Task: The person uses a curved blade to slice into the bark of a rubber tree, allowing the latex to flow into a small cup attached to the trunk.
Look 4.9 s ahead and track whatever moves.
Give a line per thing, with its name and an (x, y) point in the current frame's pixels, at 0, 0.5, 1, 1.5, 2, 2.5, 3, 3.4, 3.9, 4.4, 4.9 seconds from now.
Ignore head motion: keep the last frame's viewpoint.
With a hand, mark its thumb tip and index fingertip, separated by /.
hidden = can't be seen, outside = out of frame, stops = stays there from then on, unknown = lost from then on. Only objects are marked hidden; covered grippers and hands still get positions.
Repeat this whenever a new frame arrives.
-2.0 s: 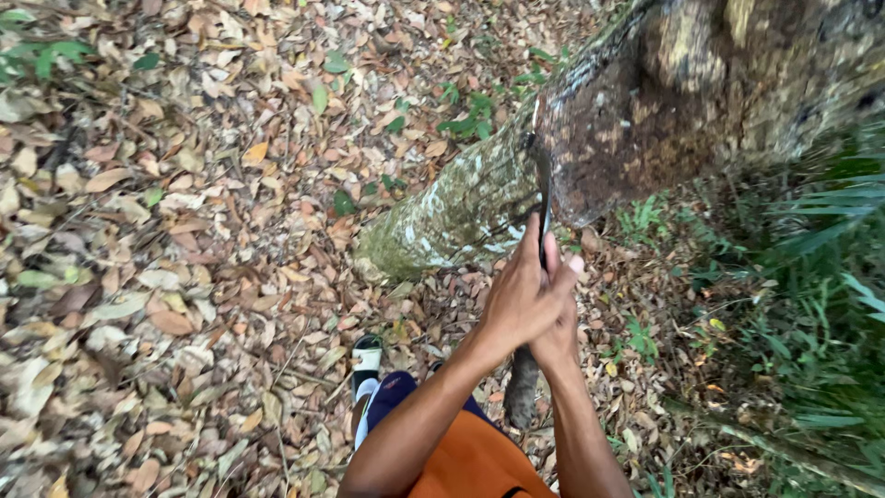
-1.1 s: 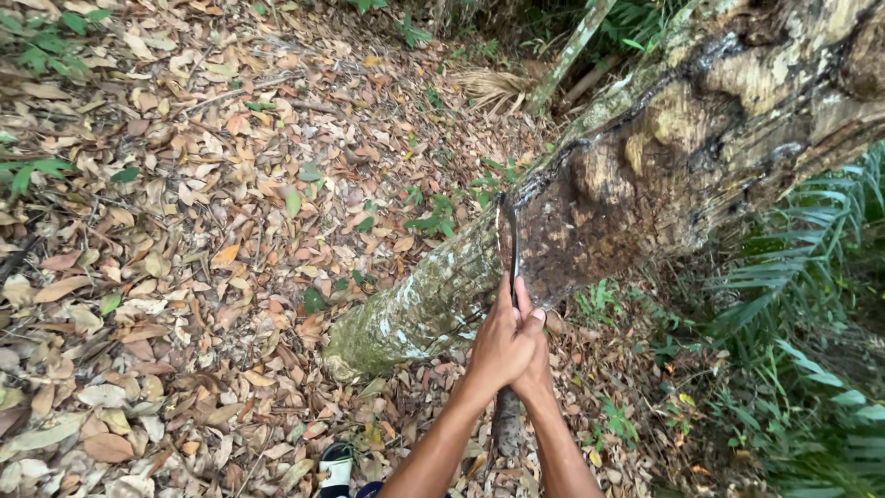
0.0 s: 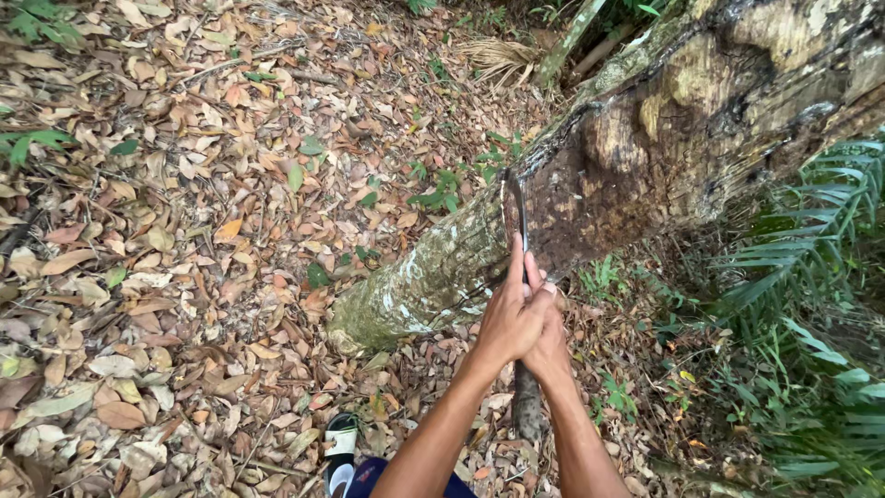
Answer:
curved tapping knife with dark handle: (526, 293) (539, 343) (525, 298) (530, 336) (537, 318) (546, 318) (549, 313) (554, 327) (574, 366) (557, 333) (565, 331)
left hand: (547, 286)/(508, 236) (560, 324)/(515, 273) (542, 288)/(507, 239) (552, 302)/(515, 254) (556, 308)/(519, 260) (567, 313)/(520, 267) (572, 289)/(513, 251) (578, 319)/(523, 282) (595, 346)/(535, 306) (580, 330)/(527, 295) (589, 323)/(532, 296)
right hand: (514, 306)/(532, 259) (524, 343)/(542, 292) (509, 303)/(513, 277) (523, 321)/(533, 278) (526, 319)/(541, 270) (533, 339)/(542, 293) (543, 316)/(536, 284) (542, 341)/(550, 291) (561, 374)/(566, 331) (545, 362)/(551, 328) (557, 357)/(561, 310)

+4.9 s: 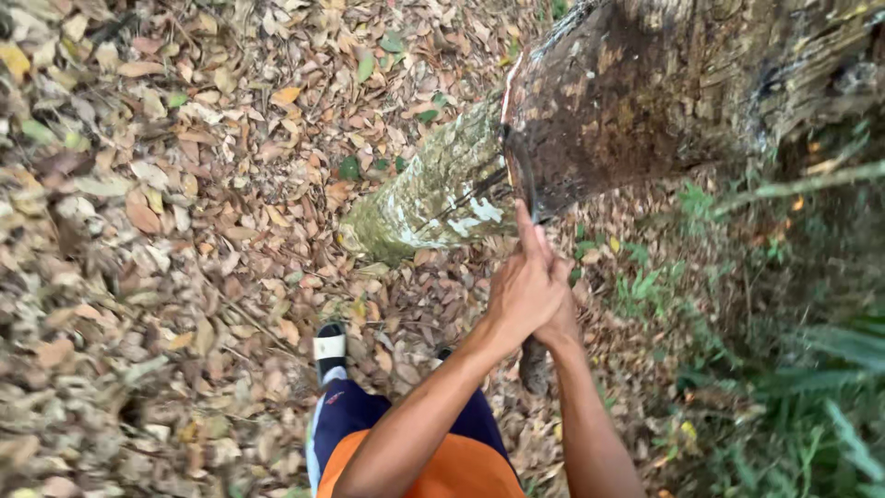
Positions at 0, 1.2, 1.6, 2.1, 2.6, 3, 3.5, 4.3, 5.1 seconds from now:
curved tapping knife with dark handle: (532, 256) (550, 262) (554, 282) (574, 296) (602, 260) (603, 266) (605, 264) (591, 247) (596, 259)
left hand: (561, 253)/(507, 196) (576, 268)/(526, 228) (580, 276)/(533, 240) (596, 300)/(540, 263) (531, 226)/(492, 220) (538, 221)/(531, 226) (523, 212)/(516, 206) (612, 242)/(560, 231) (617, 256)/(576, 249)
right hand: (515, 284)/(540, 235) (538, 292)/(548, 244) (537, 302)/(545, 256) (566, 303)/(555, 260) (612, 277)/(600, 233) (612, 276)/(592, 235) (613, 273)/(592, 233) (585, 268)/(575, 228) (584, 284)/(573, 259)

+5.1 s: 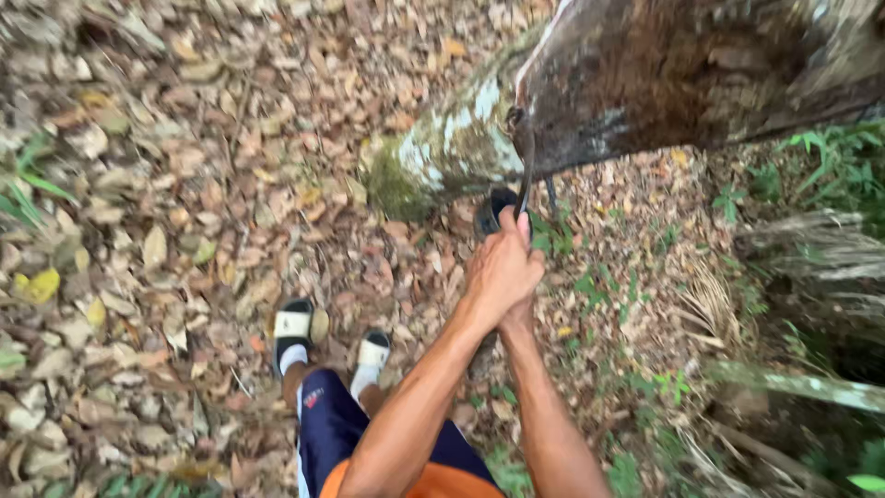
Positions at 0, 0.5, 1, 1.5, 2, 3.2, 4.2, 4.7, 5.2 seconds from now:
curved tapping knife with dark handle: (514, 242) (528, 239) (558, 221) (565, 226) (581, 242) (609, 215) (595, 182) (611, 180) (626, 188)
left hand: (535, 247)/(509, 211) (546, 251)/(510, 210) (583, 236)/(541, 200) (590, 226)/(543, 196) (603, 244)/(568, 220) (631, 207)/(582, 199) (621, 176)/(575, 178) (645, 176)/(603, 184) (632, 176)/(582, 194)
right hand: (480, 257)/(496, 229) (502, 272)/(530, 229) (559, 247)/(542, 247) (556, 254)/(561, 215) (567, 265)/(566, 245) (607, 243)/(600, 203) (598, 201)/(588, 192) (610, 198)/(594, 178) (623, 209)/(617, 181)

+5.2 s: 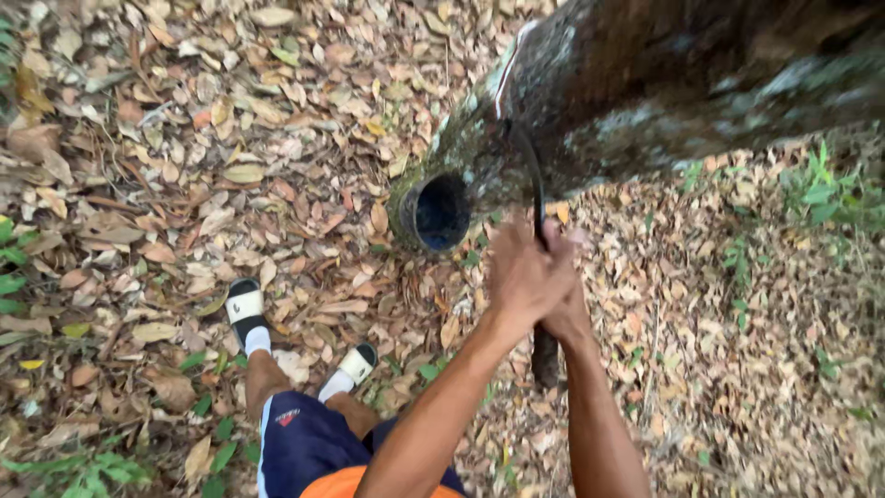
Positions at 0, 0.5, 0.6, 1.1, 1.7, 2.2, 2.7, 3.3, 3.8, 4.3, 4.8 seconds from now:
curved tapping knife with dark handle: (542, 249) (541, 261) (555, 298) (546, 255) (545, 242) (553, 258) (567, 310) (522, 263) (453, 291) (417, 239) (396, 109)
small metal latex spout: (509, 202) (512, 240) (536, 253) (548, 235) (547, 223) (549, 243) (533, 244) (456, 237) (424, 239) (469, 181) (450, 105)
left hand: (559, 240)/(507, 204) (534, 261)/(531, 269) (557, 273)/(545, 275) (564, 254)/(547, 256) (568, 255)/(553, 258) (570, 263)/(555, 259) (528, 261)/(524, 264) (449, 213)/(452, 220) (415, 251)/(420, 246) (475, 191)/(467, 193) (449, 110)/(440, 117)
right hand: (517, 271)/(543, 227) (527, 277)/(544, 234) (541, 287)/(541, 262) (557, 256)/(537, 263) (556, 252)/(544, 269) (556, 281)/(547, 292) (572, 324)/(579, 288) (490, 229)/(509, 239) (452, 257)/(460, 270) (425, 229)/(424, 222) (396, 111)/(433, 134)

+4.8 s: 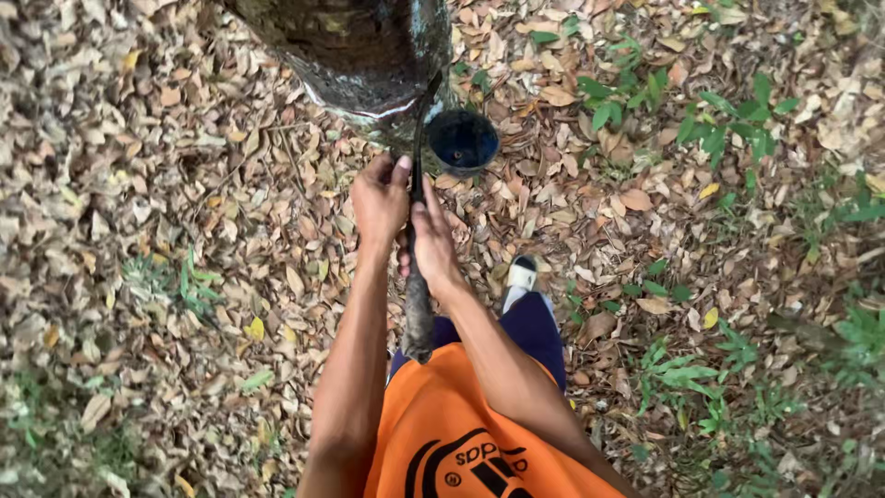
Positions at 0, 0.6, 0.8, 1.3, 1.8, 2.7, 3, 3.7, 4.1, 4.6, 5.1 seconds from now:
curved tapping knife with dark handle: (416, 208) (419, 191) (415, 209) (410, 224) (439, 209) (453, 187) (453, 184) (452, 187) (452, 175) (512, 207) (524, 212)
small metal latex spout: (394, 156) (395, 146) (390, 139) (388, 177) (368, 178) (447, 124) stops
left hand: (404, 160)/(408, 166) (401, 145)/(402, 161) (397, 148)/(398, 158) (397, 178)/(398, 189) (377, 176)/(380, 180) (442, 105)/(441, 115) (441, 107)/(437, 117) (440, 105)/(441, 120) (435, 102)/(437, 115) (446, 158)/(415, 150) (446, 171)/(438, 156)
right hand: (421, 209)/(427, 172) (421, 196)/(433, 163) (412, 214)/(423, 182) (406, 226)/(420, 199) (429, 203)/(444, 179) (430, 188)/(436, 188) (433, 177)/(441, 174) (448, 171)/(453, 171) (419, 160)/(435, 157) (496, 193)/(504, 190) (502, 209)/(513, 205)

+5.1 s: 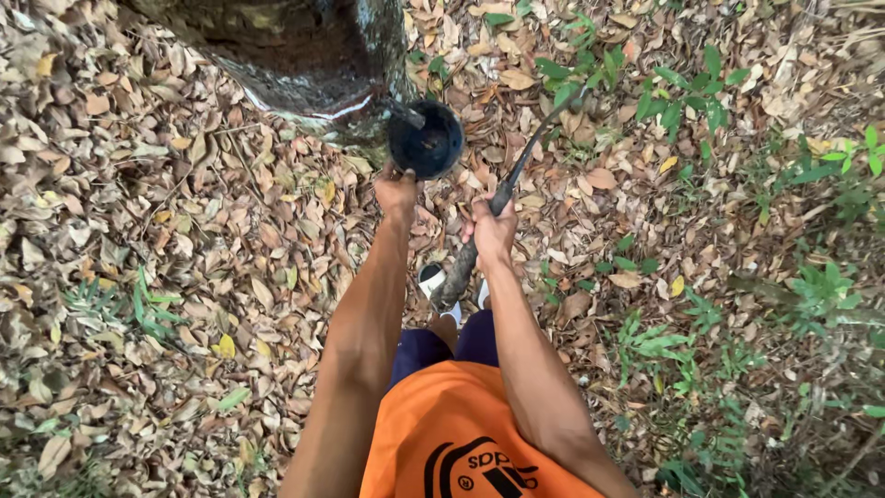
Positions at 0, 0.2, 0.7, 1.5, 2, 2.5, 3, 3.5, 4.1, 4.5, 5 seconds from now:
curved tapping knife with dark handle: (498, 205) (491, 207) (486, 189) (535, 139) (362, 154) (422, 176) (393, 151) (375, 136) (520, 59) (697, 63) outside
left hand: (413, 167)/(403, 151) (409, 168)/(399, 160) (418, 184)/(424, 194) (548, 138)/(511, 101) (378, 106)/(341, 111) (372, 100)/(314, 87) (367, 108)/(314, 86) (385, 97)/(352, 92) (572, 33)/(540, 21) (712, 99)/(725, 60) outside
right hand: (476, 204)/(486, 198) (476, 197)/(480, 198) (485, 183)/(477, 185) (563, 183)/(534, 110) outside/(88, 457) (402, 424)/(196, 379) (403, 468)/(204, 411) outside/(117, 466) (532, 14)/outside (735, 118)/(748, 79) outside

